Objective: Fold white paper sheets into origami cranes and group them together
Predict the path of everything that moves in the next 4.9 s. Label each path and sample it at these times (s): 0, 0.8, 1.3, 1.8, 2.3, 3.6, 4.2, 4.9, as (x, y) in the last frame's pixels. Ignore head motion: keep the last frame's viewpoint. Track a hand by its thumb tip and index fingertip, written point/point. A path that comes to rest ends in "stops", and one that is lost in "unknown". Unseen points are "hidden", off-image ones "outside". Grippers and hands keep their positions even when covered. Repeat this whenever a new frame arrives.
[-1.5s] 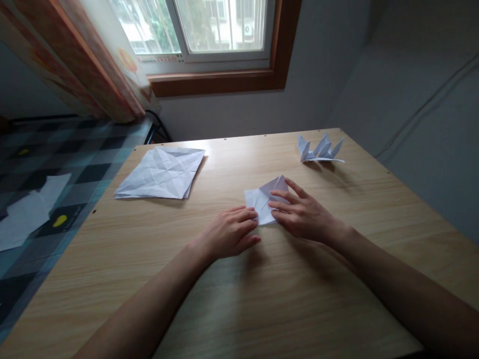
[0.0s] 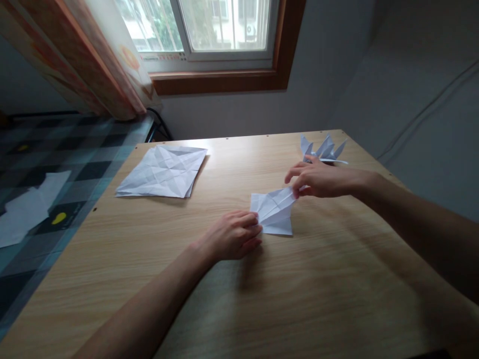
partly folded white origami paper: (274, 211) (274, 212) (276, 211) (263, 198) (262, 210) (268, 213) (269, 211) (251, 209)
right hand: (298, 191)/(297, 198) (295, 201)/(292, 203) (297, 177)/(303, 178) (274, 197)/(275, 179) (274, 199)/(267, 201) (277, 258)/(263, 245) (274, 201)/(277, 188) (264, 209)/(265, 195)

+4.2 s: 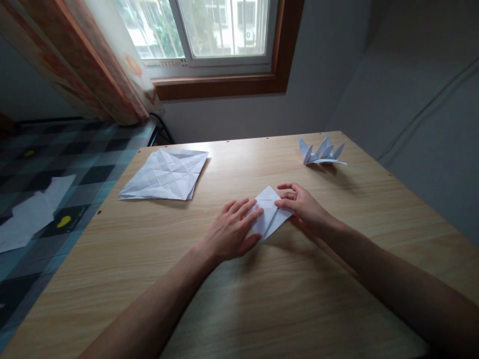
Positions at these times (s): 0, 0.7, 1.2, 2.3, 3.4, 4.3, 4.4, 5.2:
partly folded white origami paper: (269, 212) (251, 210) (267, 215) (266, 210) (270, 209) (268, 215) (268, 215) (265, 216)
left hand: (261, 236)/(263, 212) (250, 211)/(239, 192) (258, 227)/(264, 220) (265, 241)/(259, 215) (260, 226)/(260, 225) (265, 240)/(260, 225) (264, 240)/(260, 225) (261, 236)/(261, 223)
right hand: (274, 203)/(277, 190) (264, 211)/(265, 196) (274, 201)/(263, 185) (280, 228)/(283, 236) (274, 243)/(266, 244) (292, 217)/(275, 218) (294, 217)/(275, 220) (269, 207)/(265, 211)

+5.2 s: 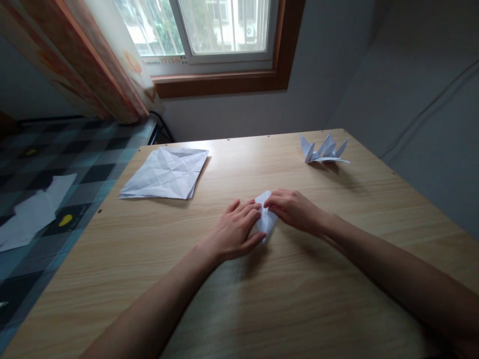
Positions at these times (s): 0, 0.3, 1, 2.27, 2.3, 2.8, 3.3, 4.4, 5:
left hand: (262, 235)/(262, 223) (265, 240)/(262, 223) (269, 244)/(262, 223) (272, 245)/(256, 227) (271, 242)/(256, 226) (257, 225)/(252, 231) (262, 234)/(280, 233) (259, 223)/(257, 222) (250, 213)/(244, 179)
right hand: (270, 206)/(266, 210) (274, 210)/(272, 214) (286, 218)/(271, 214) (290, 211)/(285, 215) (289, 210)/(285, 214) (275, 235)/(269, 235) (265, 240)/(257, 233) (281, 239)/(283, 241) (283, 239)/(275, 244)

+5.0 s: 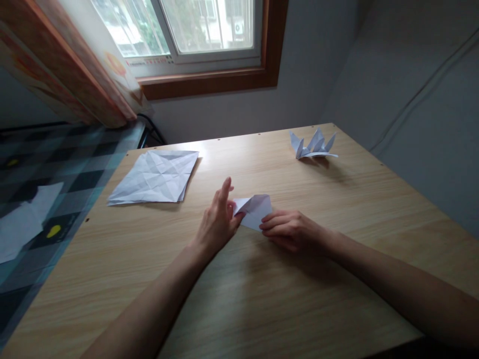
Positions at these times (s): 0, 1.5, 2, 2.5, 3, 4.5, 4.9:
partly folded white origami paper: (254, 211) (266, 197) (270, 201) (264, 204) (269, 201) (254, 210) (254, 214)
left hand: (240, 213)/(230, 180) (254, 232)/(253, 229) (252, 227)/(250, 229) (251, 232)/(256, 229) (252, 234)/(256, 231) (243, 216)/(241, 192) (247, 226)/(250, 213)
right hand: (272, 238)/(265, 242) (269, 227)/(257, 223) (276, 212)/(279, 221) (267, 209)/(268, 203) (270, 202)/(287, 163) (266, 201)/(265, 205) (267, 215)/(260, 213)

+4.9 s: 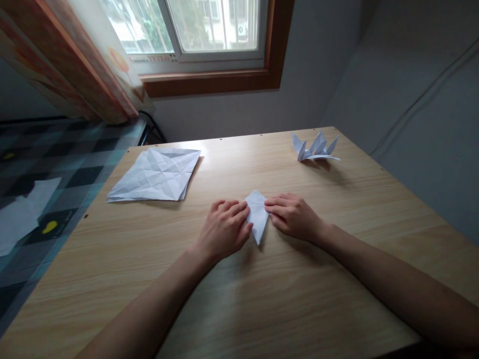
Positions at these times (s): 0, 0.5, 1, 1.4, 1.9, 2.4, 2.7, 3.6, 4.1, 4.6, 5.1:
partly folded white origami paper: (257, 214) (255, 215) (256, 216) (258, 220) (261, 228) (260, 235) (256, 229) (254, 226) (271, 195) (258, 224) (257, 223)
left hand: (250, 226)/(252, 213) (262, 241)/(253, 212) (266, 247)/(253, 213) (264, 259)/(254, 218) (253, 237)/(254, 220) (247, 220)/(251, 215) (244, 217)/(249, 203) (245, 219)/(247, 205) (243, 213)/(241, 211) (247, 220)/(249, 219) (247, 221)/(245, 208)
right hand: (270, 215)/(263, 214) (258, 220)/(252, 197) (262, 221)/(254, 197) (273, 222)/(267, 216) (276, 218)/(273, 222) (275, 223)/(270, 222) (270, 218)/(270, 216) (264, 221)/(269, 217) (287, 196)/(292, 195) (273, 217)/(266, 222) (266, 216)/(263, 205)

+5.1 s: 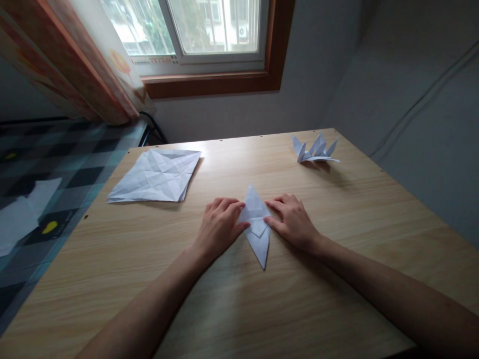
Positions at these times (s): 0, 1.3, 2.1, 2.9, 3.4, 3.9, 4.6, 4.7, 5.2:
left hand: (247, 223)/(245, 209) (244, 224)/(244, 216) (253, 227)/(252, 229) (256, 237)/(257, 226) (258, 241)/(259, 226) (258, 240)/(260, 225) (256, 238)/(260, 225) (257, 237)/(260, 227) (255, 232)/(258, 232)
right hand: (266, 218)/(263, 206) (270, 235)/(264, 233) (266, 224)/(270, 229) (273, 228)/(278, 237) (269, 216)/(261, 203) (269, 211)/(262, 205) (269, 218)/(261, 219) (268, 219)/(262, 218) (266, 217)/(264, 209)

